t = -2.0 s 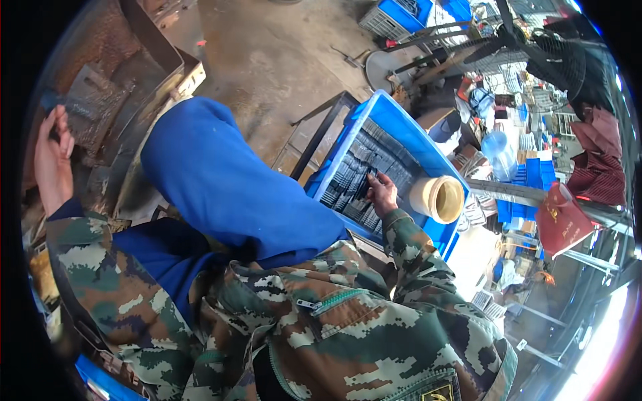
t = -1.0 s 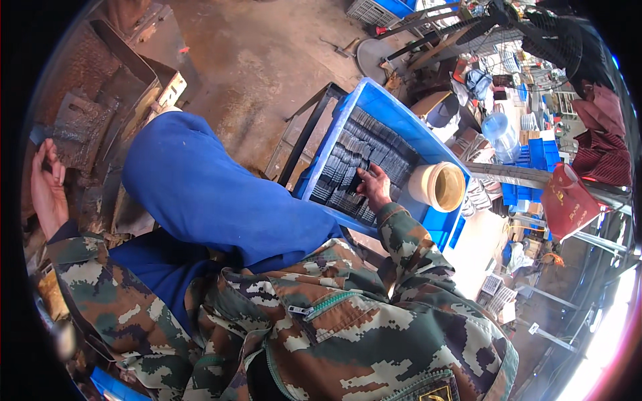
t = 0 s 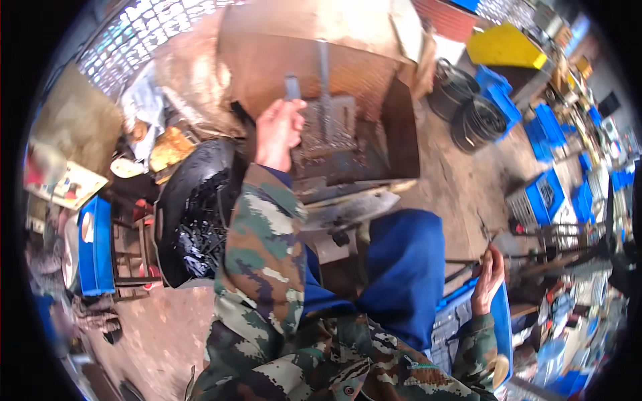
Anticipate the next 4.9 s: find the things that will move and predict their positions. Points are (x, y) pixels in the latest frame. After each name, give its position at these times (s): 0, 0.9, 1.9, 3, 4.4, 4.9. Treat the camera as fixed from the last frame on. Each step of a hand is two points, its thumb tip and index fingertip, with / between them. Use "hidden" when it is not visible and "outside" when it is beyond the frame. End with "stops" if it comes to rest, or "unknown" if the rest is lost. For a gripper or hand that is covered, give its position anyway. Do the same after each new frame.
metal clamp jig with lever handle: (327, 120) (341, 112) (332, 111) (341, 162) stops
thin dark metal blade: hidden (284, 98) (284, 98) (284, 98) (360, 132) (383, 129)
thin dark metal blade: (292, 88) (308, 93) (303, 96) hidden (326, 141) (291, 104)
thin dark metal blade: (292, 88) (313, 93) (307, 95) hidden (326, 139) (318, 127)
left hand: (302, 102)/(306, 105) (317, 100)/(321, 107) (314, 101)/(317, 106) (310, 149)/(309, 146) (313, 150)/(321, 143) (311, 138)/(312, 137)
right hand: (489, 254)/(489, 248) (330, 74)/(336, 73) (327, 75)/(332, 73) (364, 148)/(355, 140) (371, 122)/(362, 119) (369, 134)/(366, 135)

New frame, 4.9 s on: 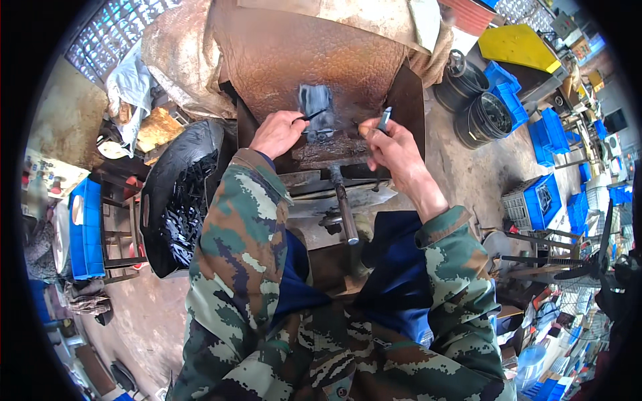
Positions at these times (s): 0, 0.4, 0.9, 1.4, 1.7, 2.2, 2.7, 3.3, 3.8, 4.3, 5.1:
metal clamp jig with lever handle: (333, 163) (328, 171) (314, 139) (323, 107) stops
thin dark metal blade: (382, 125) (371, 105) (357, 84) (345, 65) stops
thin dark metal blade: (311, 115) (296, 116) (294, 103) (293, 88) (299, 88) (303, 91) stops
left hand: (303, 127)/(304, 125) (289, 126)/(289, 125) (283, 101)/(283, 97) (288, 99)/(290, 99) (295, 98)/(296, 97) (295, 104)/(299, 100) stops
right hand: (367, 129)/(363, 130) (363, 214)/(341, 202) (342, 144)/(341, 133) (327, 64)/(333, 64) stops

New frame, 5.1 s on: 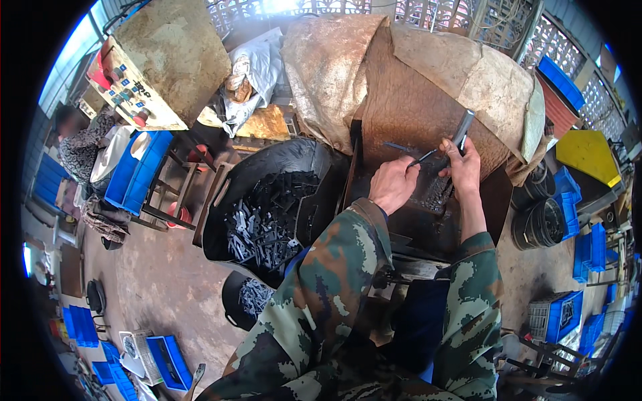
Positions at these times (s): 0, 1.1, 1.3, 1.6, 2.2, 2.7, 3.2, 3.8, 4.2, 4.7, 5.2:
metal clamp jig with lever handle: (435, 182) (439, 183) (437, 182) (439, 183) (438, 182) (437, 182) (436, 182) (432, 196) (427, 233) (418, 237) (418, 237)
thin dark metal blade: (461, 145) (464, 147) (462, 146) (463, 146) (463, 147) (462, 144) (461, 145) (457, 173) (452, 194) (445, 222) (461, 201)
thin dark metal blade: (401, 147) (401, 147) (401, 147) (401, 147) (401, 147) (401, 147) (401, 147) (401, 147) (401, 147) (401, 147) (433, 189)
thin dark metal blade: (421, 158) (427, 159) (425, 158) (426, 158) (427, 160) (427, 160) (426, 161) (417, 152) (415, 162) (405, 193) (420, 177)
left hand: (414, 168)/(414, 165) (418, 168)/(419, 164) (419, 166)/(419, 163) (421, 166)/(420, 162) (422, 167)/(421, 164) (422, 167)/(420, 166) (422, 167)/(420, 164) (412, 162)/(414, 159) (416, 170)/(409, 173) (396, 195)/(395, 191) (420, 186)/(419, 195)
right hand: (444, 141)/(447, 138) (446, 141)/(449, 140) (445, 141)/(447, 140) (446, 140)/(447, 141) (446, 141)/(449, 139) (445, 140)/(448, 139) (444, 141)/(447, 139) (445, 167)/(447, 164) (430, 266)/(421, 249) (434, 235)/(429, 230) (451, 196)/(447, 190)

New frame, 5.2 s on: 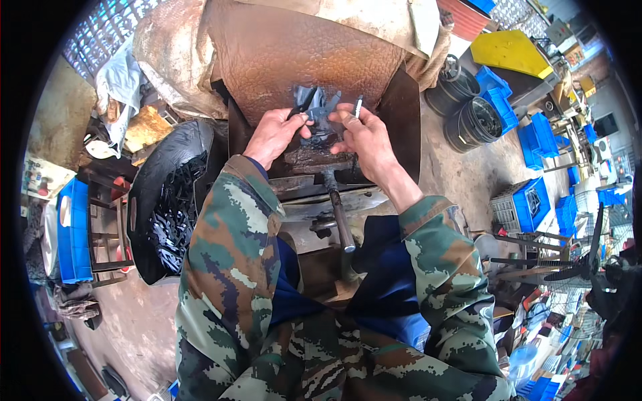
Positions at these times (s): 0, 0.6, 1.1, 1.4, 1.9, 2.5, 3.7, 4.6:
metal clamp jig with lever handle: (327, 170) (327, 170) (327, 170) (327, 170) (326, 168) (328, 134) (317, 104) (316, 105)
thin dark metal blade: (356, 115) (362, 116) (371, 129) (372, 138) hidden hidden (339, 54) (338, 54)
thin dark metal blade: (323, 115) (339, 125) (348, 129) (368, 139) hidden hidden hidden hidden
thin dark metal blade: (300, 108) (306, 125) (310, 135) (310, 134) (303, 130) hidden (273, 88) (273, 88)
left hand: (303, 117)/(308, 127) (291, 132)/(297, 128) (294, 140)/(301, 133) (293, 133)/(295, 128) (278, 127)/(275, 126) (279, 104)/(273, 96) (277, 107)/(276, 105) (255, 93)/(258, 92)
right hand: (341, 113)/(336, 110) (343, 113)/(339, 114) (358, 110)/(348, 112) (369, 111)/(356, 117) (352, 213)/(331, 200) (326, 153)/(329, 137) (313, 59)/(322, 59) (316, 56)/(323, 56)

